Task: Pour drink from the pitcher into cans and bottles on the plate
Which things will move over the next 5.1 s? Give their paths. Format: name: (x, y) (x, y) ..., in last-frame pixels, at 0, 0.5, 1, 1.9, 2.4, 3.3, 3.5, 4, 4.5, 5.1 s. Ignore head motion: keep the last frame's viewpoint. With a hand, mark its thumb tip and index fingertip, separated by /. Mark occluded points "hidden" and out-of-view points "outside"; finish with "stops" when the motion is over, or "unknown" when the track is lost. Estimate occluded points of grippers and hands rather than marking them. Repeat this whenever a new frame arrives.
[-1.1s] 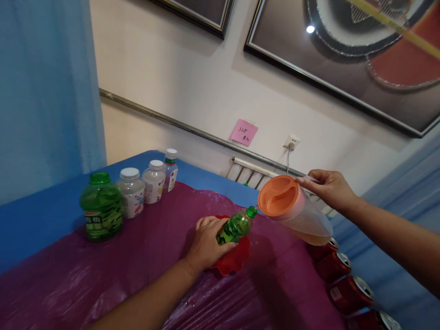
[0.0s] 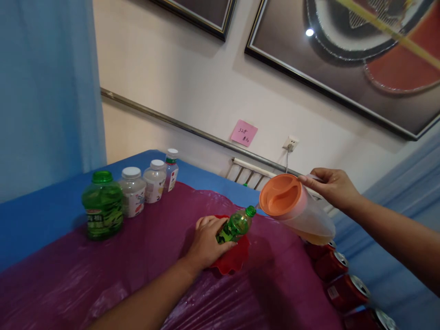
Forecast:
clear pitcher with orange lid: (296, 210) (297, 210) (297, 209) (297, 209) (297, 209) (291, 215) (288, 220) (274, 228) (277, 227) (282, 227)
green plastic bottle: (235, 226) (235, 226) (236, 227) (236, 227) (236, 227) (235, 228) (234, 228) (233, 225) (232, 220) (261, 237)
left hand: (233, 244)/(230, 222) (233, 244)/(230, 222) (233, 245)/(230, 222) (232, 246)/(230, 223) (233, 246)/(230, 223) (232, 246)/(230, 224) (232, 244)/(230, 223) (229, 236)/(224, 217) (230, 230)/(220, 214) (242, 255)/(241, 225)
right hand: (297, 177)/(317, 189) (297, 178)/(317, 190) (298, 177)/(318, 189) (297, 178)/(316, 190) (297, 178)/(318, 190) (297, 185)/(315, 197) (299, 190)/(313, 203) (305, 215)/(305, 230) unknown

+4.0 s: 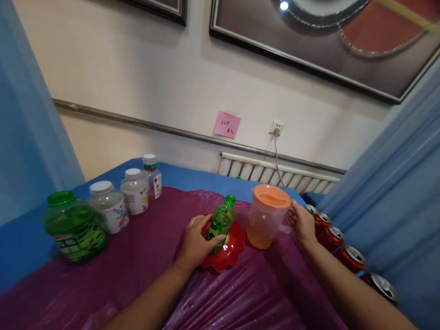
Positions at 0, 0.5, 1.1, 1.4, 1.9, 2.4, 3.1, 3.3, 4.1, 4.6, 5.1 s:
green plastic bottle: (221, 224) (220, 219) (246, 233) (280, 240) (321, 200) (299, 196) (306, 202) stops
green plastic bottle: (74, 229) (74, 229) (74, 229) (74, 229) (74, 229) (74, 229) (74, 229) (74, 229) (74, 229) (73, 229) (141, 216)
left hand: (221, 235)/(214, 216) (220, 229)/(210, 214) (232, 252)/(229, 223) (234, 260)/(231, 223) (223, 233)/(224, 221) (222, 233)/(224, 225) (211, 223)/(212, 210) (204, 216)/(203, 203) (166, 215)/(161, 204) (103, 232)/(75, 233) (149, 229)/(129, 219)

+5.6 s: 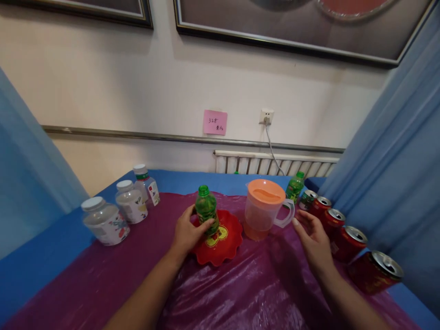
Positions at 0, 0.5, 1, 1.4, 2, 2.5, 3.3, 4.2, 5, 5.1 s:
clear pitcher with orange lid: (263, 210) (260, 211) (264, 195) (256, 190) stops
green plastic bottle: (207, 212) (212, 220) (214, 223) (218, 226) stops
left hand: (212, 218)/(203, 206) (215, 228)/(207, 214) (217, 233)/(210, 215) (219, 238)/(214, 217) (219, 239)/(215, 218) stops
right hand: (294, 219)/(299, 212) (284, 196)/(287, 210) (274, 164)/(287, 174) (259, 160)/(276, 168) (251, 163)/(274, 169) (249, 163)/(273, 168) stops

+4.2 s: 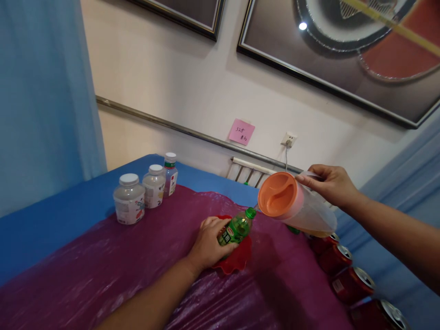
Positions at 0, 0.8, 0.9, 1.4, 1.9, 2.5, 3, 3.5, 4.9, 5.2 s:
clear pitcher with orange lid: (296, 204) (297, 204) (297, 204) (298, 205) (298, 205) (295, 205) (292, 207) (285, 223) (283, 228) (283, 228)
green plastic bottle: (236, 229) (236, 230) (236, 230) (235, 230) (235, 230) (236, 231) (235, 231) (234, 231) (250, 234) (319, 261)
left hand: (234, 245)/(233, 223) (234, 246)/(234, 224) (235, 246)/(234, 224) (234, 247)/(233, 223) (234, 247)/(233, 224) (234, 247)/(233, 223) (235, 248)/(234, 224) (234, 244)/(230, 221) (242, 258)/(239, 225) (234, 233)/(234, 221)
right hand: (295, 177)/(312, 186) (295, 176)/(310, 186) (295, 176)/(310, 186) (295, 177)/(311, 186) (294, 177)/(311, 186) (293, 178)/(308, 187) (290, 181)/(307, 190) (311, 203)/(315, 218) (236, 257)/(242, 237) (293, 276)/(303, 263)

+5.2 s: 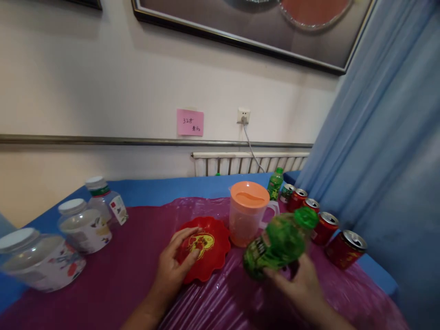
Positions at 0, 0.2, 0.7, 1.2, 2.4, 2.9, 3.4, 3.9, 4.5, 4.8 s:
green plastic bottle: (278, 244) (307, 218) (282, 194) (284, 193) (287, 199) stops
clear bottle with white floral label: (45, 262) (45, 262) (45, 262) (45, 262) (45, 262) (45, 262) (49, 268) (115, 240) (203, 246) (201, 248)
white bottle cap: (19, 240) (19, 240) (19, 240) (19, 240) (19, 240) (19, 240) (21, 249) (106, 221) (228, 248) (223, 249)
left hand: (197, 247)/(197, 232) (198, 243)/(198, 232) (195, 243)/(195, 234) (196, 245)/(197, 236) (158, 220)/(158, 212) (145, 218)/(146, 211) (66, 263)/outside (128, 258)/(99, 248) (196, 260)/(199, 237) (193, 262)/(197, 236)
right hand: (263, 265)/(273, 244) (291, 232)/(304, 225) (273, 202)/(284, 201) (276, 202)/(286, 199) outside outside outside outside (225, 257)/(224, 246) (227, 260)/(217, 245)

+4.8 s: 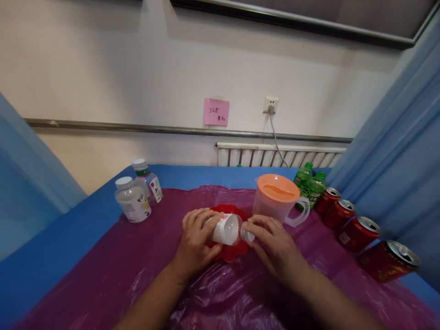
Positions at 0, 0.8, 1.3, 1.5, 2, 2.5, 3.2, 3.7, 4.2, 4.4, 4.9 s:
clear pitcher with orange lid: (274, 202) (274, 202) (274, 202) (273, 207) (272, 198) (266, 197) stops
clear bottle with white floral label: (224, 228) (227, 222) (216, 217) (218, 218) (223, 221) (226, 222) stops
white bottle cap: (248, 232) (270, 245) (272, 273) stops
left hand: (219, 239)/(224, 217) (222, 235)/(220, 212) (220, 226)/(211, 209) (221, 228)/(211, 210) (222, 233)/(211, 213) (225, 238)/(217, 215) (227, 240)/(218, 216) stops
right hand: (252, 243)/(244, 227) (270, 253)/(265, 237) (294, 241)/(302, 228) (299, 207)/(299, 204) (296, 170)/(304, 183) (272, 164)/(290, 171) (259, 170)/(282, 172) (257, 170)/(281, 171) (259, 169)/(284, 169) stops

